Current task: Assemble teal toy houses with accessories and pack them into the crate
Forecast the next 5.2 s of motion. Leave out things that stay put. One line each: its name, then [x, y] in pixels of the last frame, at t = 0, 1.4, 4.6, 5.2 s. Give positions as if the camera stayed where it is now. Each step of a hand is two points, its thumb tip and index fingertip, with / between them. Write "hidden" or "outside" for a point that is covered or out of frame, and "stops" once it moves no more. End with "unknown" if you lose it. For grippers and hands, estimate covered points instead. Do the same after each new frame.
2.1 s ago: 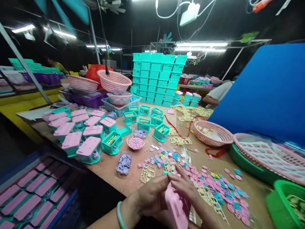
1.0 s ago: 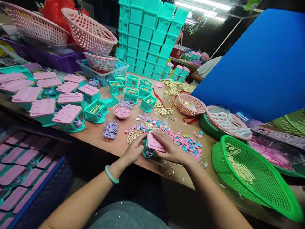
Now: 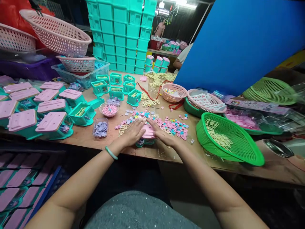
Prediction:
teal toy house: [145, 139] hidden [138, 132] [138, 132]
pink roof lid (first): [148, 130] [157, 131] hidden [240, 118]
pink roof lid (second): hidden hidden [142, 79] [141, 110]
left hand: [145, 132]/[146, 123] [150, 135]/[146, 127] [126, 105]/[124, 97] [136, 113]/[137, 115]
right hand: [151, 135]/[146, 121] [157, 134]/[154, 115] [150, 75]/[150, 74] [150, 114]/[149, 109]

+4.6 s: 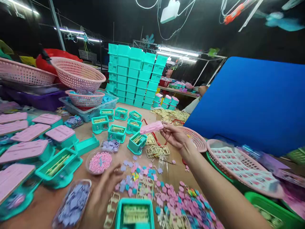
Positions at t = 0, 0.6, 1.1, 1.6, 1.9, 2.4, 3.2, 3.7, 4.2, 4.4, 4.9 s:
teal toy house: [135, 216] [135, 216] [135, 216] outside outside outside hidden hidden hidden hidden hidden
pink roof lid (second): [152, 127] outside [168, 216] outside outside outside hidden hidden hidden hidden hidden
left hand: [119, 188]/[121, 160] [134, 227]/[135, 222] [127, 220]/[132, 193] [119, 214]/[128, 196] [123, 216]/[130, 193] outside/[127, 202] unknown
right hand: [162, 126]/[162, 123] outside/[160, 203] [158, 223]/[150, 178] outside/[125, 195] outside/[124, 196] outside/[143, 209] unknown

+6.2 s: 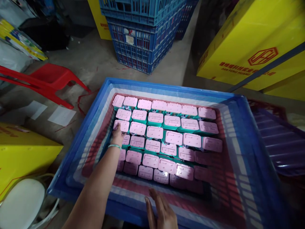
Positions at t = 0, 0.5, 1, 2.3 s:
teal toy house: [122, 130] [125, 128] [125, 137] hidden
pink roof lid (second): [122, 125] [126, 123] [126, 131] hidden
right hand: [148, 201]/[148, 190] [149, 200]/[147, 190] [157, 204]/[156, 188] unknown

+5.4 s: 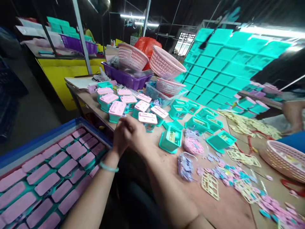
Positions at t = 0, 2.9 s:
left hand: [127, 126]/[126, 121] [82, 132]/[73, 129]
right hand: [125, 128]/[118, 121] [72, 122]/[68, 121]

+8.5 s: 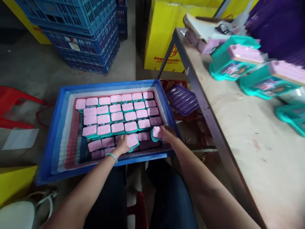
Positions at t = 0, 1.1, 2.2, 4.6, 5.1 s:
teal toy house with pink roof: [132, 142] [147, 135] [147, 137] hidden hidden
teal toy house with pink roof: [272, 80] [272, 80] [272, 80] [273, 73] [251, 96]
teal toy house with pink roof: [293, 116] hidden hidden hidden [263, 110]
left hand: [130, 149]/[131, 137] [145, 139]/[147, 129] [147, 141]/[151, 129] [298, 75]/[303, 51] outside/[268, 85]
right hand: [161, 137]/[159, 128] [160, 130]/[157, 125] [160, 133]/[156, 125] unknown

